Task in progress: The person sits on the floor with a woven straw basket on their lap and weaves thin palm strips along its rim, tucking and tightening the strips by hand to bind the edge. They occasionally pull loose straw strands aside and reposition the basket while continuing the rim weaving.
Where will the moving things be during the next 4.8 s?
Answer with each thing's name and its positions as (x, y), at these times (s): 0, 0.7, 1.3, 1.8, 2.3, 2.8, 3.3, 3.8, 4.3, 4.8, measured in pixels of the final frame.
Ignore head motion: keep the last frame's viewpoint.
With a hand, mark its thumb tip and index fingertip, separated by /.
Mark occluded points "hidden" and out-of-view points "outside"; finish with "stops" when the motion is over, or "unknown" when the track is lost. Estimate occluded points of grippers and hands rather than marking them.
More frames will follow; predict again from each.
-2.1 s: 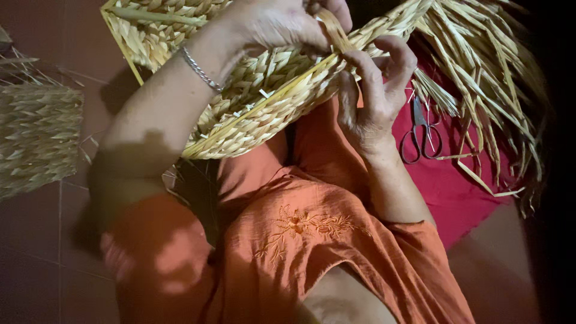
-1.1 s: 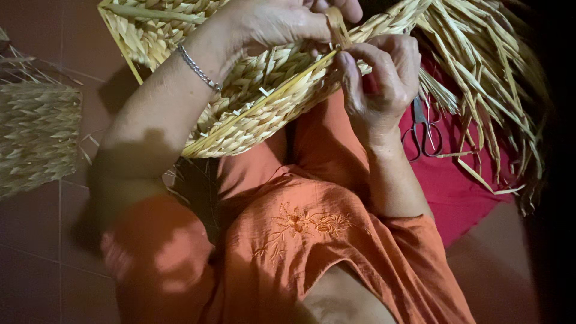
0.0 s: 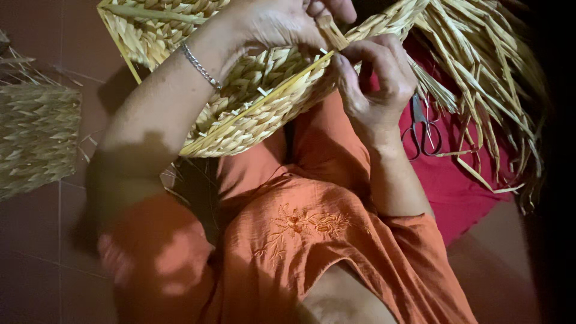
woven straw basket: (255, 75) (254, 75) (251, 79) (246, 56) (250, 54) (252, 54) (240, 110) stops
short pale palm strip: (333, 32) (344, 60) (332, 76) (327, 81) (341, 71) (355, 79) (352, 88) stops
long tan palm strip: hidden hidden hidden hidden hidden (395, 46) (318, 56) (217, 51) (263, 119) (300, 122)
left hand: (332, 50)/(344, 26) (334, 42)/(342, 41) (329, 47)/(326, 43) (315, 40)/(313, 32) (324, 27)/(322, 6) (354, 48)/(343, 13) (227, 12)/(239, 10) outside (226, 109)/(236, 99) (310, 142)/(309, 131)
right hand: (340, 54)/(351, 51) (355, 83)/(361, 84) (333, 104)/(340, 102) unknown

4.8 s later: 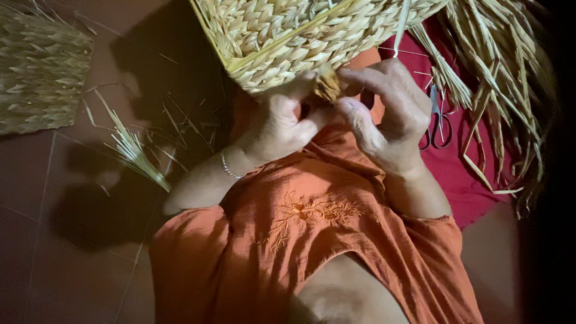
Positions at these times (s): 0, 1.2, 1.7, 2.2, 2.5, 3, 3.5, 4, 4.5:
long tan palm strip: (328, 84) (353, 73) (356, 76) (354, 91) (341, 100) (354, 102) (355, 89) (353, 99) (342, 89)
left hand: (332, 110)/(334, 96) (349, 92)/(350, 87) (350, 93)/(349, 87) (347, 104)/(348, 94) (339, 112)/(338, 104) (337, 97)/(341, 92) (346, 97)/(351, 94) (347, 105)/(344, 99) (235, 78)/(243, 74)
right hand: (336, 97)/(347, 78) (364, 93)/(373, 86) (365, 94)/(372, 91) (359, 105)/(369, 103) (348, 112)/(359, 113) (371, 102)/(369, 98) (358, 105)/(368, 93) (357, 104)/(366, 103) (524, 80)/(501, 82)

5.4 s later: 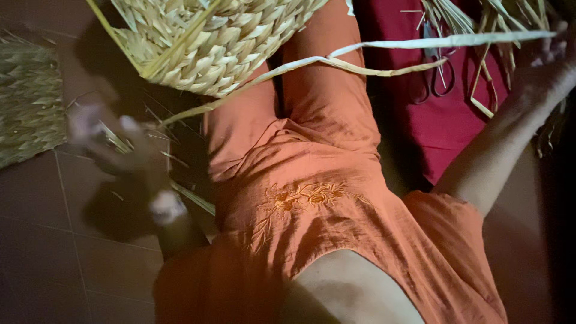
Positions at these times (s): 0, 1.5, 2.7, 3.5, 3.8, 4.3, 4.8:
long tan palm strip: (320, 59) (372, 14) (409, 23) (398, 30) (401, 27) (418, 19) (244, 84)
black metal scissors: (434, 65) (430, 120) (444, 69) (409, 81) (414, 77) (426, 66) (443, 47)
thin pale strip offcut: hidden hidden hidden hidden hidden (482, 31) (453, 27)
left hand: (115, 125)/(94, 120) (360, 26)/(386, 14) (383, 33)/(387, 29) (397, 32)/(396, 19) (409, 24)/(405, 24) (450, 9)/(443, 11) outside
right hand: outside (413, 130)/(429, 113) (433, 65)/(425, 50) (392, 76)/(390, 52) (395, 74)/(396, 45) (415, 47)/(398, 39) (423, 26)/(445, 16)

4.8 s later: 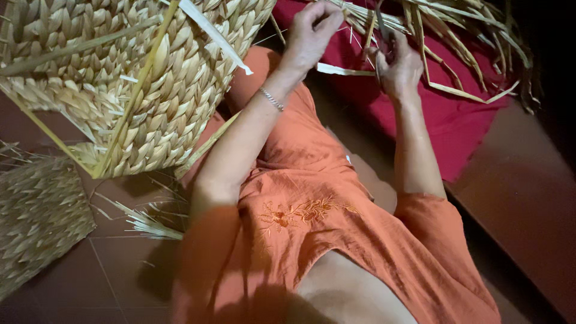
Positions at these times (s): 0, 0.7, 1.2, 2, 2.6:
long tan palm strip: (216, 137) (216, 145) (314, 55) (313, 69) (299, 97)
black metal scissors: (384, 45) (400, 35) stops
thin pale strip offcut: (383, 28) (340, 38) (391, 44) (483, 54) (483, 54)
left hand: outside (325, 60)/(316, 39) (313, 72)/(320, 63) (269, 124)/(272, 120) (276, 134)/(265, 117)
right hand: (365, 31)/(382, 15) (336, 45)/(334, 43) outside (393, 4)/(378, 18) (315, 79)/(315, 56)

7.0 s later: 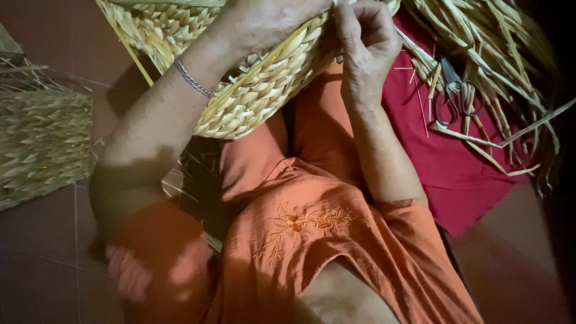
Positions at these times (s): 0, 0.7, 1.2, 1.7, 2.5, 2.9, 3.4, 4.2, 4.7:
long tan palm strip: (336, 5) (332, 7) (328, 8) (340, 11) (337, 7) (330, 8) (326, 9) (348, 31) (350, 48)
right hand: (345, 7)/(348, 15) outside/(345, 15) outside/(344, 10) (351, 16)/(347, 17) (342, 6)/(350, 24) (348, 6)/(348, 18) (345, 4)/(348, 15) (353, 44)/(361, 43) (355, 74)/(376, 86)

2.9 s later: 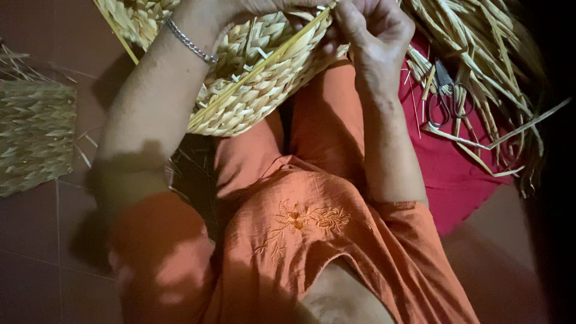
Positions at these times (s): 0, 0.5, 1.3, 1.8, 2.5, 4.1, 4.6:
long tan palm strip: (329, 6) (326, 6) (347, 30) (348, 47) (316, 81) (324, 2) (322, 2)
right hand: (348, 4)/(347, 17) (344, 3)/(347, 14) (352, 43)/(359, 43) (352, 73)/(372, 86) (354, 37)/(351, 22) (335, 14)/(344, 14) (337, 25)/(343, 14)

